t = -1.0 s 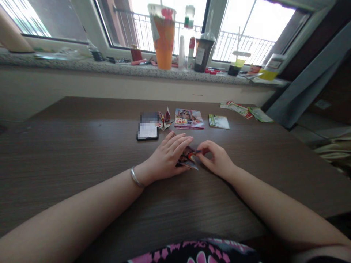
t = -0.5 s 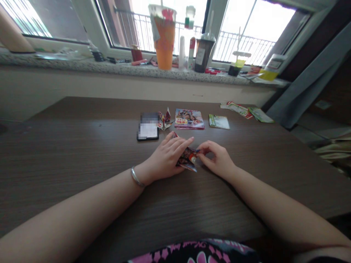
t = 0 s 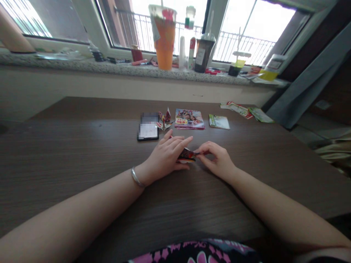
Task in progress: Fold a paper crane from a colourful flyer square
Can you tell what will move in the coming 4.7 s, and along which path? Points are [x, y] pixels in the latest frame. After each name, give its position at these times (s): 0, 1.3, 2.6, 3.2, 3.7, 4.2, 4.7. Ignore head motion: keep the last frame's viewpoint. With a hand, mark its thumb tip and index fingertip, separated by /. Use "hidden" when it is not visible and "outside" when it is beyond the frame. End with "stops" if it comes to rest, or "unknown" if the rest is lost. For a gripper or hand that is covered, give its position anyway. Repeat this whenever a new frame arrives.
partly folded colourful flyer square: [188, 154] [188, 152] [187, 153] [188, 152] [187, 147] stops
left hand: [191, 169]/[193, 140] [188, 157]/[187, 147] [188, 157]/[190, 152] [187, 154]/[190, 155] [189, 155]/[188, 152] [187, 153]/[188, 153] [186, 152]/[190, 152]

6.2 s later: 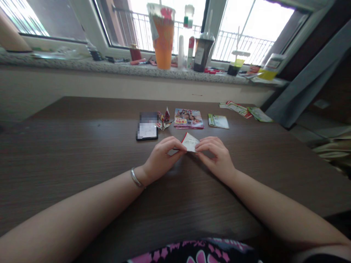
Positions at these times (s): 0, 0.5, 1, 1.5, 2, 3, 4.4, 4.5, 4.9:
right hand: [197, 152]/[197, 153] [197, 152]/[195, 153] [196, 152]/[195, 153] [193, 156]/[193, 157] [192, 158]/[191, 158] [197, 151]/[196, 153] [201, 148]/[201, 150] [202, 149]/[201, 150] [197, 153]/[196, 155]

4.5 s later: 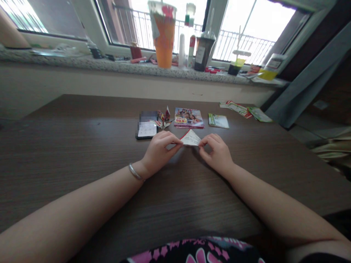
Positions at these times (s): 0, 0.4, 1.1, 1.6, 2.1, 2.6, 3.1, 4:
partly folded colourful flyer square: [190, 139] [191, 141] [191, 141] [189, 142] [189, 143] [190, 147] [190, 150] [191, 151]
left hand: [183, 145]/[181, 145] [186, 150]/[185, 149] [187, 156]/[186, 136] [181, 147]/[185, 136] [185, 150]/[188, 140] [178, 141]/[183, 143] [180, 148]/[184, 146] [184, 153]/[188, 150]
right hand: [202, 147]/[201, 148] [197, 151]/[196, 153] [203, 139]/[207, 140] [200, 141]/[205, 137] [201, 141]/[204, 136] [201, 140]/[203, 139] [199, 144]/[199, 138] [197, 146]/[199, 141]

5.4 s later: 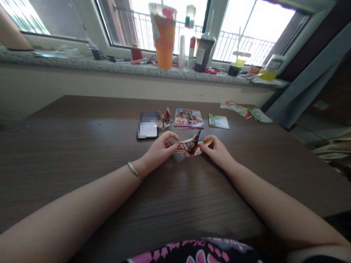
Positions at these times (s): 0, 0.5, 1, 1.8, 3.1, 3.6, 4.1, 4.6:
partly folded colourful flyer square: [191, 146] [189, 142] [189, 144] [188, 141] [191, 137] stops
left hand: [180, 146]/[179, 141] [185, 154]/[178, 128] [186, 158]/[179, 126] [184, 147]/[170, 122] [182, 143]/[181, 149] [184, 145]/[184, 147] [182, 142]/[182, 141] [184, 143]/[185, 142]
right hand: [199, 145]/[204, 143] [201, 140]/[207, 140] [198, 145]/[202, 142] [199, 145]/[200, 144] [199, 143]/[204, 145] [200, 141]/[203, 145] [199, 143]/[204, 147] [203, 138]/[202, 140]

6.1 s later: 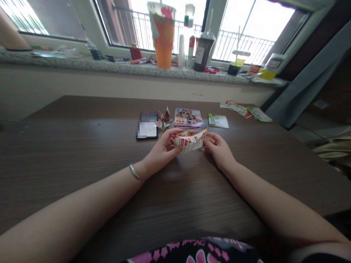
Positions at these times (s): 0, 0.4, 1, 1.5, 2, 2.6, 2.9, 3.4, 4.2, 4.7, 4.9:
partly folded colourful flyer square: [190, 140] [190, 145] [187, 149] [186, 149] [185, 149] [183, 152] [183, 153] [183, 151] [185, 151] [189, 151] [191, 149]
left hand: [184, 148]/[183, 132] [187, 154]/[192, 143] [181, 145]/[181, 140] [176, 143]/[178, 141] [176, 144]/[180, 142] [178, 144]/[176, 144] [177, 144]/[176, 143] [177, 143]/[178, 142] [174, 137]/[180, 145] [181, 144]/[187, 147] [184, 148]/[187, 144]
right hand: [202, 139]/[204, 136] [199, 142]/[204, 138] [195, 146]/[196, 134] [194, 148]/[194, 135] [194, 149]/[194, 138] [192, 156]/[187, 150] [191, 156]/[187, 150] [192, 155]/[187, 149] [193, 153]/[189, 148] [196, 148]/[194, 142] [197, 147]/[196, 143]

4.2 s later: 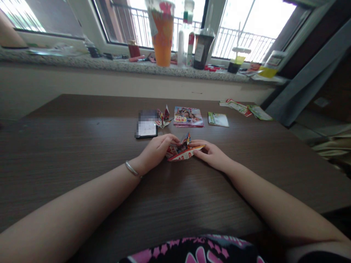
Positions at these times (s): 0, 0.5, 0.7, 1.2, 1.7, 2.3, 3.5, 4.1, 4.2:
partly folded colourful flyer square: [184, 150] [188, 150] [191, 148] [190, 141] [188, 139] stops
left hand: [173, 136]/[179, 144] [180, 143]/[186, 146] [183, 147]/[186, 143] [183, 148]/[171, 123] [184, 148]/[169, 121] [181, 144]/[172, 123] [179, 141]/[181, 143] [182, 141]/[184, 141] [182, 142]/[184, 141]
right hand: [193, 152]/[188, 147] [195, 147]/[193, 141] [196, 146]/[195, 142] [200, 139]/[200, 134] [197, 143]/[196, 134] [199, 141]/[204, 136] [198, 142]/[193, 140] [198, 139]/[200, 140] [196, 140]/[199, 140]

